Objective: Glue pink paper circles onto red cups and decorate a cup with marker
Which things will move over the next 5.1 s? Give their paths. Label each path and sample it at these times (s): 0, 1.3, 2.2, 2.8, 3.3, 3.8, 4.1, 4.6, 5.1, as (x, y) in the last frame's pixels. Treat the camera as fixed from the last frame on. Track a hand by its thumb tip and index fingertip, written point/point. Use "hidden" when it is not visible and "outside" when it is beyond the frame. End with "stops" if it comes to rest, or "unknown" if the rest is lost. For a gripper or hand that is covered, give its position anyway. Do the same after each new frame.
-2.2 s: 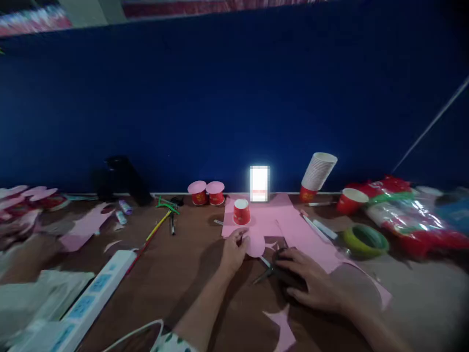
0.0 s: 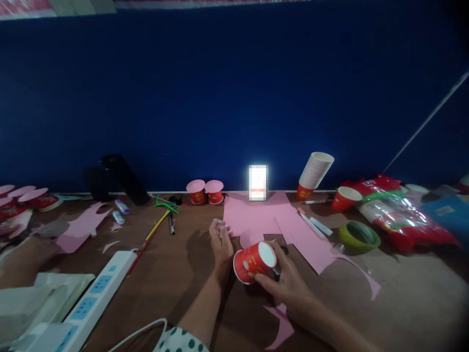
red paper cup: (254, 262) (319, 275) (319, 275) (319, 275) (319, 275) (319, 275) (319, 275) (282, 261) (277, 259)
black-handled scissors: hidden (266, 264) (319, 270) (360, 274) (367, 285) stops
white and blue glue tube: (320, 226) (320, 226) (320, 226) (320, 226) (320, 226) (329, 233) (333, 236) (301, 247) (310, 257)
left hand: (221, 227)/(219, 220) (248, 237)/(250, 233) (237, 229)/(238, 226) (239, 230)/(242, 228) (241, 231)/(243, 228) (243, 231)/(245, 230) (259, 242)/(261, 238) (287, 278)/(281, 245) (282, 269)/(275, 243)
right hand: (260, 275)/(260, 247) (275, 266)/(269, 260) unknown

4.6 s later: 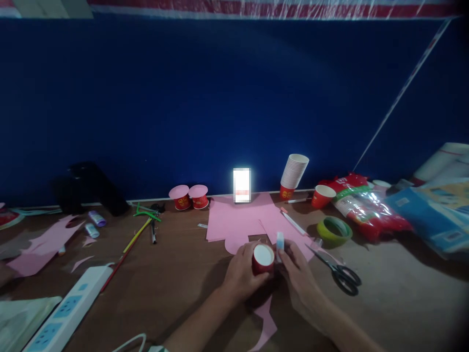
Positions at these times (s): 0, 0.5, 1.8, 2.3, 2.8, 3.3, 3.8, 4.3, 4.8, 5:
white and blue glue tube: (280, 244) (288, 253) (284, 245) (286, 248) (288, 232) (286, 232) (260, 265) (262, 263) stops
left hand: (269, 276)/(264, 244) (264, 269)/(258, 243) (267, 265)/(259, 241) (267, 265)/(258, 242) (267, 265)/(257, 242) (252, 254)/(252, 239) (266, 260)/(266, 257) (272, 262)/(271, 260) stops
right hand: (281, 248)/(279, 244) (286, 245)/(281, 254) (285, 238)/(283, 243) (287, 235)/(289, 245) (296, 229)/(289, 226) (289, 237)/(286, 231) (271, 275)/(271, 267) (273, 272)/(269, 267) (275, 273)/(269, 269) (274, 274)/(271, 271)

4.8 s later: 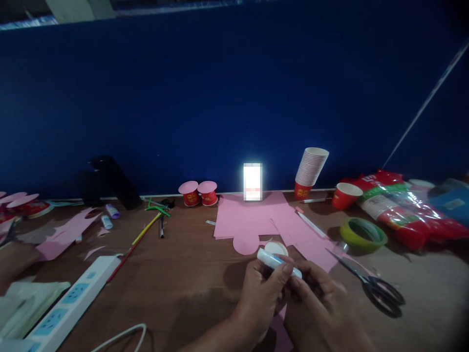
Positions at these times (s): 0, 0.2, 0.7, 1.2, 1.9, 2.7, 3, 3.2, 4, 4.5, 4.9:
red paper cup: (276, 250) (276, 250) (276, 250) (276, 250) (268, 254) stops
white and blue glue tube: (278, 264) (278, 264) (280, 263) (312, 226) (302, 241) (295, 248) (295, 251) (300, 245) (304, 244) (300, 254) (300, 256)
left hand: (293, 262)/(292, 263) (288, 260)/(289, 263) (291, 259)/(290, 257) (291, 286)/(259, 232) (277, 272)/(268, 244) stops
right hand: (292, 276)/(284, 271) (290, 278)/(286, 274) (287, 278)/(287, 266) (314, 224)/(314, 223) (301, 243)/(298, 233) (292, 253)/(292, 243) (294, 255)/(292, 248) (302, 247)/(297, 238) (303, 245)/(302, 240) (295, 258)/(297, 248) (295, 261)/(297, 252)

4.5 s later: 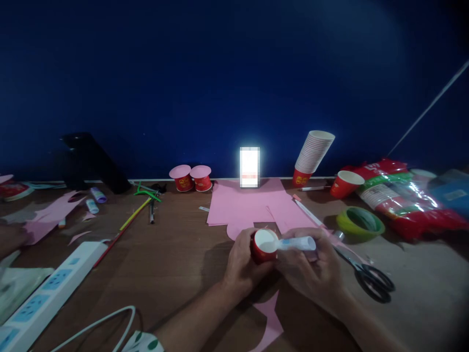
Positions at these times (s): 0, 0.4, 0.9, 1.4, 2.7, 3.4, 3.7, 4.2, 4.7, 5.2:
red paper cup: (264, 245) (264, 246) (265, 246) (267, 248) (268, 249) stops
left hand: (273, 260)/(264, 234) (273, 259)/(264, 233) (271, 259)/(260, 233) (273, 259)/(265, 232) (280, 267)/(263, 232) (266, 251)/(259, 227) (264, 249)/(262, 229) (267, 250)/(264, 228) stops
right hand: (291, 248)/(294, 238) (291, 251)/(293, 242) (292, 251)/(294, 244) (290, 252)/(294, 246) (292, 235)/(293, 238) (292, 239)/(297, 241) (294, 239)/(295, 240) (293, 239)/(295, 241) (294, 241)/(296, 241) (295, 236)/(298, 237)

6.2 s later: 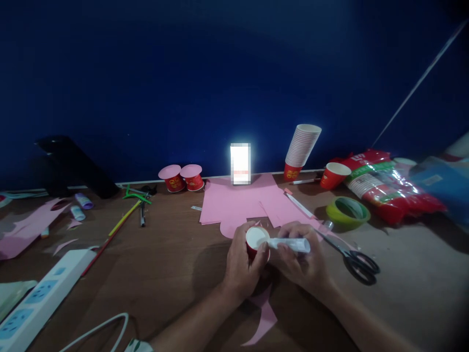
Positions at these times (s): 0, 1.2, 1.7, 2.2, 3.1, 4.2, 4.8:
white and blue glue tube: (289, 244) (294, 234) (295, 240) (292, 231) (291, 230) (286, 252) (287, 252)
left hand: (264, 243)/(258, 225) (260, 242)/(254, 224) (245, 240)/(244, 222) (248, 242)/(256, 237) (257, 244)/(252, 223) (259, 244)/(255, 224) (258, 246)/(252, 221)
right hand: (282, 244)/(291, 242) (289, 230)/(296, 231) (289, 241)/(296, 237) (290, 228)/(292, 228) (288, 225)/(292, 228) (278, 254)/(283, 249) (278, 254)/(282, 247)

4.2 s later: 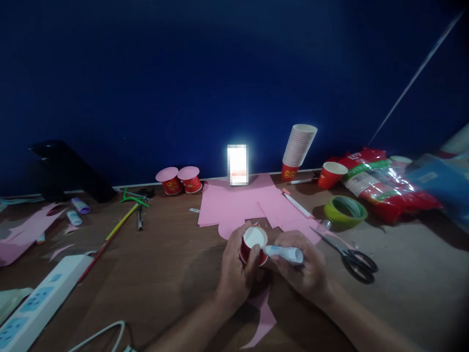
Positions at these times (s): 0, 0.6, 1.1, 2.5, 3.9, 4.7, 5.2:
white and blue glue tube: (284, 253) (285, 253) (284, 252) (285, 254) (297, 218) (306, 221) (306, 221)
left hand: (257, 245)/(253, 225) (256, 248)/(250, 222) (256, 251)/(250, 223) (260, 244)/(255, 224) (260, 241)/(253, 224) (226, 222)/(230, 204) (255, 260)/(236, 213)
right hand: (276, 255)/(280, 250) (276, 255)/(279, 248) (275, 255)/(280, 249) (275, 256)/(280, 248) (293, 219)/(295, 219) (255, 284)/(245, 261) (245, 298)/(250, 279)

